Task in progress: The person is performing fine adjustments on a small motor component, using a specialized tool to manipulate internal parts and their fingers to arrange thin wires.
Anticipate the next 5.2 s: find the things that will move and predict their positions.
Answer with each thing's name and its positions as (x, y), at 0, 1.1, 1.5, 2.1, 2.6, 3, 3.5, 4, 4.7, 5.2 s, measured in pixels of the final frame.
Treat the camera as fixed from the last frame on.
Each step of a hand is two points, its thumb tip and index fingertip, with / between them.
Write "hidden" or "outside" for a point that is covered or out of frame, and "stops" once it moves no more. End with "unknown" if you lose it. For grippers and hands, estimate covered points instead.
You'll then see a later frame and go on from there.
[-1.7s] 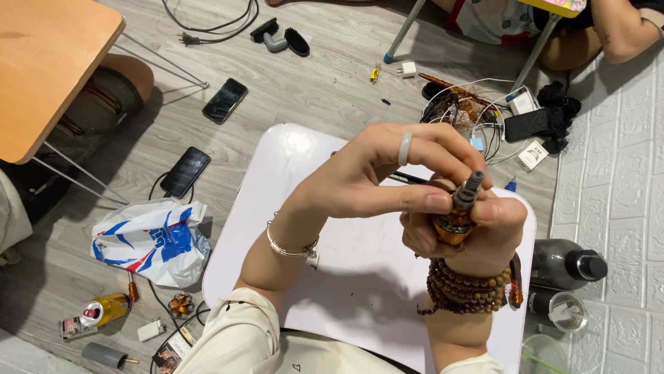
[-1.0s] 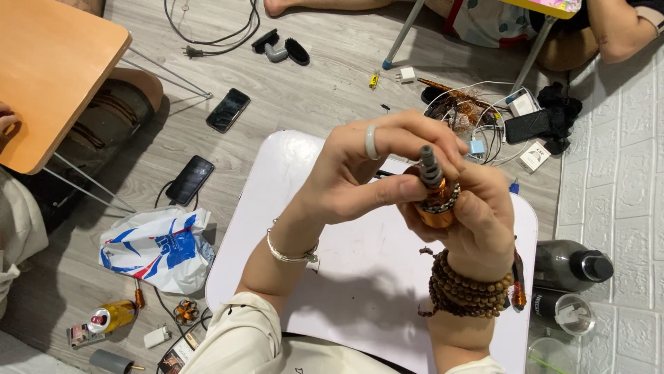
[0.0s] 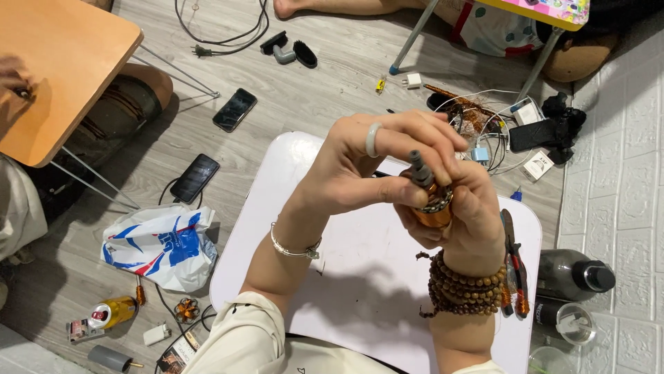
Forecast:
copper-wound motor rotor with metal shaft: (431, 198) (418, 163) (410, 173) (402, 153) (416, 146) (422, 152) (412, 167) (410, 167) (411, 157) (411, 164)
left hand: (423, 209)/(433, 185) (431, 185)/(433, 169) (420, 194)/(418, 181) (405, 149)/(409, 137) (418, 138)/(428, 112) (401, 128)/(434, 113) (399, 148)/(424, 139) (398, 161)/(418, 144) (407, 162)/(418, 139) (400, 159)/(420, 142)
right hand: (464, 195)/(436, 177) (388, 186)/(396, 159) (386, 203)/(393, 184) (393, 185)/(392, 149) (425, 170)/(401, 160) (445, 165)/(396, 158) (443, 168)/(381, 179) (416, 198)/(390, 163) (398, 183)/(404, 133) (428, 187)/(396, 169)

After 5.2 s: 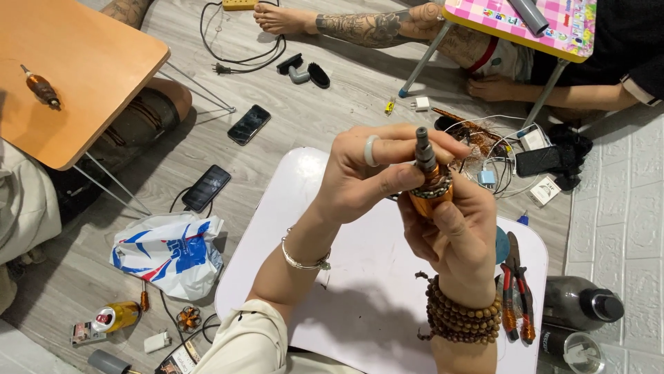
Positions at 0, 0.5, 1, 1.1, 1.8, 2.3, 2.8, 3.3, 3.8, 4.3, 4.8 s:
copper-wound motor rotor with metal shaft: (430, 183) (421, 203) (424, 184) (420, 189) (433, 205) (446, 212) (441, 222) (442, 223) (446, 223) (441, 222) (450, 218)
left hand: (420, 177)/(440, 163) (412, 198)/(431, 194) (418, 184)/(435, 168) (414, 192)/(427, 177) (433, 216)/(445, 203) (444, 234)/(455, 214) (435, 240)/(451, 222) (437, 244)/(450, 224) (439, 245)/(454, 228) (434, 246)/(451, 224) (442, 231)/(461, 209)
right hand: (445, 205)/(413, 187) (457, 204)/(404, 181) (428, 212)/(409, 182) (436, 211)/(403, 194) (450, 220)/(423, 205) (459, 222)/(424, 208) (455, 229)/(416, 209) (458, 230)/(421, 220) (459, 232)/(422, 215) (452, 231)/(428, 219) (459, 216)/(438, 218)

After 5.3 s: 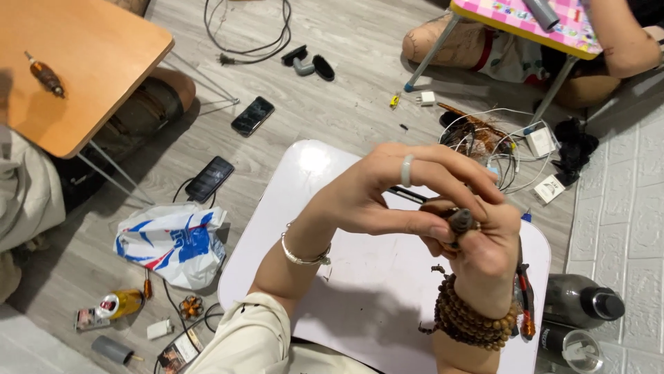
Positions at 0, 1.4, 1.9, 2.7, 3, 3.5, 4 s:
copper-wound motor rotor with metal shaft: (455, 223) (450, 220) (466, 205) (469, 203) (480, 207) (491, 215) (484, 219)
left hand: (448, 241)/(468, 219) (443, 237)/(451, 213) (456, 215)/(476, 192) (466, 208)/(488, 180) (475, 221)/(493, 193) (477, 224)/(495, 209) (474, 227)/(491, 212)
right hand: (465, 227)/(431, 212) (450, 241)/(431, 217) (464, 221)/(454, 181) (478, 215)/(460, 195) (493, 221)/(465, 202) (500, 225)/(476, 231) (497, 226)/(473, 237)

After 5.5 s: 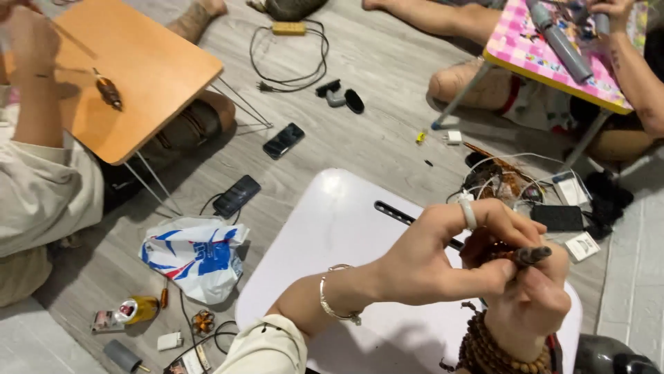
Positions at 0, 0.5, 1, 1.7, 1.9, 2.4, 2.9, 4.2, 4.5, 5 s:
copper-wound motor rotor with metal shaft: (514, 259) (521, 265) (510, 265) (518, 260) (517, 257) (525, 246) (511, 251) (499, 254) (503, 265) (507, 268)
left hand: (503, 274)/(517, 254) (509, 272)/(525, 259) (502, 267)/(511, 255) (507, 265)/(521, 252) (506, 264)/(519, 250) (512, 257)/(524, 235) (503, 256)/(511, 238) (489, 276)/(500, 249) (492, 287)/(507, 262) (492, 280)/(508, 260)
right hand: (527, 277)/(486, 255) (536, 274)/(498, 274) (527, 273)/(483, 254) (535, 274)/(492, 249) (534, 269)/(495, 239) (499, 272)/(495, 226) (525, 272)/(483, 225) (517, 261)/(477, 221) (514, 270)/(475, 233) (524, 276)/(484, 243)

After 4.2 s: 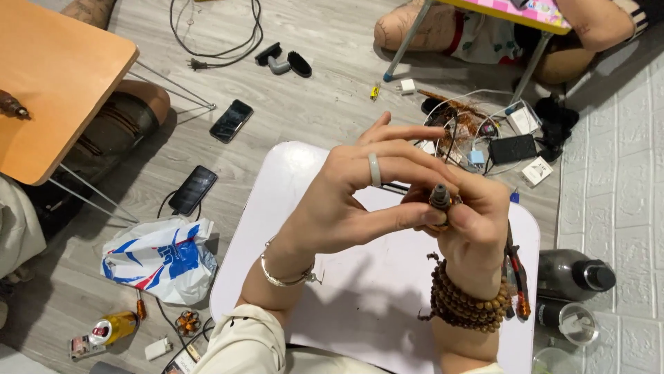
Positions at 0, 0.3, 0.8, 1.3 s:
copper-wound motor rotor with metal shaft: (440, 204) (445, 213) (449, 216) (445, 210)
left hand: (433, 227)/(437, 199) (437, 238)/(446, 211) (435, 231)/(446, 209) (441, 225)/(450, 196)
right hand: (457, 207)/(419, 173) (457, 216)/(419, 186) (467, 220)/(428, 194) (467, 211)/(418, 202)

